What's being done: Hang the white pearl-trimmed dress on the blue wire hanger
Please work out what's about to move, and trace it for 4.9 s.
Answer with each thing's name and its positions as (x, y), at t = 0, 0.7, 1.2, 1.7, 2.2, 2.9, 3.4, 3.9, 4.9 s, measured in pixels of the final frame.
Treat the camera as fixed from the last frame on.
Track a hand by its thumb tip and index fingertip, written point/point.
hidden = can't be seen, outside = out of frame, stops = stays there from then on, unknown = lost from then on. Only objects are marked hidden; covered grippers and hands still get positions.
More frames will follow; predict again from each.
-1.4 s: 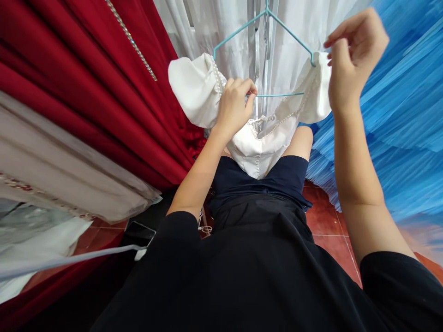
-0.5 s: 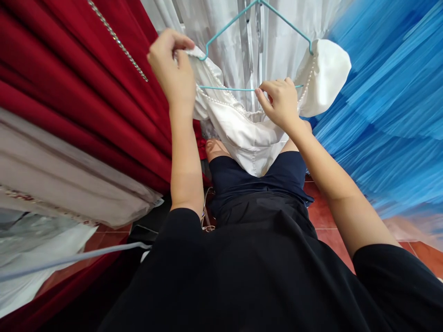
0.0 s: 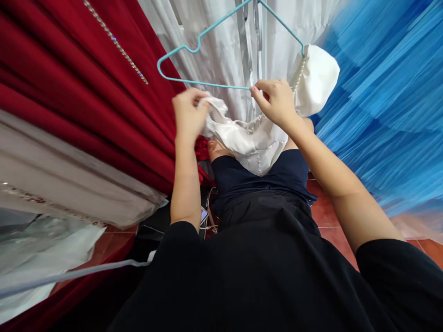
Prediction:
white pearl-trimmed dress: (255, 144) (260, 144) (266, 143) (263, 137) (256, 138) (239, 147) (241, 146) (245, 144) (260, 135)
blue wire hanger: (249, 53) (246, 58) (248, 55) (248, 54) (251, 52) (265, 54) (269, 53) (264, 52) (259, 54)
left hand: (206, 102)/(209, 98) (250, 103)/(258, 95) (245, 99)/(255, 96) (249, 97)/(255, 95) (226, 103)/(225, 96) (163, 73)/(164, 64) (173, 70)/(177, 66) (201, 55)/(207, 45) (246, 90)/(256, 92)
right hand: (251, 86)/(262, 101) (271, 72)/(272, 81) (336, 53)/(324, 44) (289, 108)/(283, 101) (268, 93)/(264, 95) (270, 94)/(269, 92) (274, 94)/(271, 92) (271, 93)/(270, 93) (350, 70)/(371, 34)

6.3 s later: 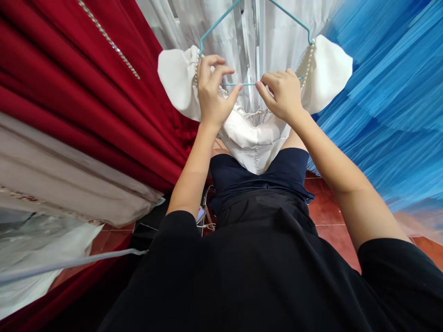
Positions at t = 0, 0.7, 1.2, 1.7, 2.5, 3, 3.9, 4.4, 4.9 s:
white pearl-trimmed dress: (255, 136) (252, 134) (249, 129) (257, 143) (260, 140) (260, 140) (263, 139) (254, 135) (255, 136)
blue wire hanger: (255, 49) (256, 46) (257, 47) (246, 47) (247, 48) (245, 48) (251, 47) stops
left hand: (242, 83)/(236, 74) (183, 59)/(192, 49) (158, 61)/(164, 50) (236, 105)/(242, 100) (249, 93)/(252, 89) (247, 93)/(252, 89) (246, 92)/(252, 89) (246, 91)/(252, 90) (244, 99)/(252, 89)
right hand: (254, 83)/(265, 94) (258, 82)/(266, 94) (257, 82)/(265, 94) (251, 80)/(264, 96) (297, 58)/(303, 39) unknown

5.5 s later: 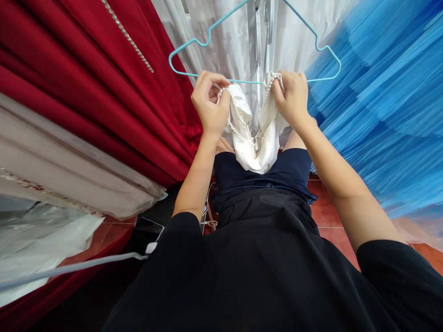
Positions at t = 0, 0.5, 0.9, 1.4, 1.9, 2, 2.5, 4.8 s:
blue wire hanger: (259, 46) (268, 47) (268, 46) (267, 45) (267, 49) (267, 50) (265, 45) (273, 45)
left hand: (230, 77)/(227, 85) (233, 54)/(226, 53) (242, 70)/(238, 70) (234, 63)/(225, 63) (235, 65)/(226, 68) (235, 65)/(227, 69) (220, 67)/(225, 66) unknown

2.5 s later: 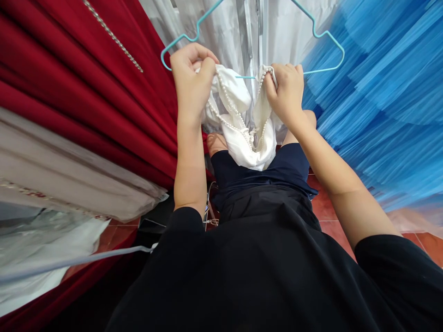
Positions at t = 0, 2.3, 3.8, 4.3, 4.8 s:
white pearl-trimmed dress: (248, 140) (247, 138) (260, 131) stops
right hand: (268, 73)/(271, 89) (267, 77)/(281, 90) (342, 32)/(350, 17) (337, 65)/(339, 57) unknown

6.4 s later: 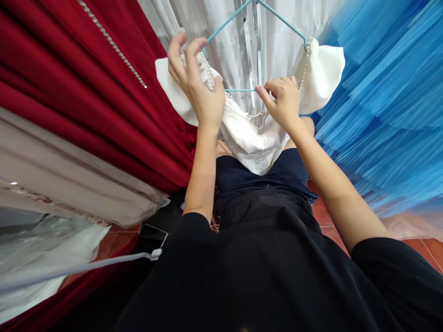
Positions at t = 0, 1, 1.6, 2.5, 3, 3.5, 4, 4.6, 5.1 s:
white pearl-trimmed dress: (256, 140) (260, 146) (260, 144) (264, 143) (260, 136) (259, 137) (259, 137) (264, 140) (267, 142)
blue wire hanger: (254, 54) (244, 55) (248, 57) stops
left hand: (244, 95)/(244, 91) (238, 110)/(243, 105) (246, 99)/(250, 90) (247, 90)/(249, 96) (247, 91)/(250, 95) (249, 93)/(252, 96) (247, 96)/(250, 98) (248, 94)/(252, 96) (250, 91)/(250, 96)
right hand: (258, 85)/(267, 100) (256, 83)/(267, 100) (294, 72)/(298, 45) (329, 84)/(328, 77) (278, 105)/(277, 96) (272, 101)/(267, 93) (270, 101)/(268, 96) (292, 88)/(286, 82) (340, 68)/(338, 59)

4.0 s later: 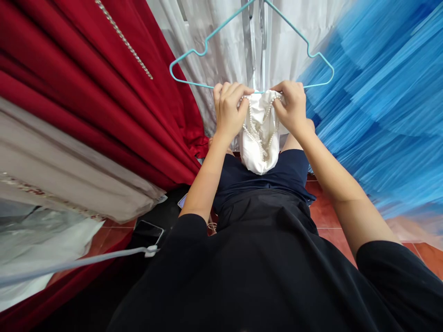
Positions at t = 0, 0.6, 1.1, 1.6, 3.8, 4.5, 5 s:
white pearl-trimmed dress: (260, 136) (265, 140) (268, 141) (269, 142) (258, 136) (259, 136) (257, 132)
blue wire hanger: (255, 55) (256, 51) (256, 53) (257, 54) (266, 52) (268, 51) (263, 51)
left hand: (250, 94)/(254, 96) (252, 92)/(256, 95) (254, 89)/(254, 95) (255, 89)/(255, 96) (211, 54)/(220, 46) (213, 67)/(216, 66) unknown
right hand: (273, 100)/(271, 96) (296, 89)/(290, 83) (344, 71)/(343, 62) (330, 47)/(330, 43) (267, 82)/(280, 95) (270, 82)/(281, 96) (263, 77)/(276, 95)

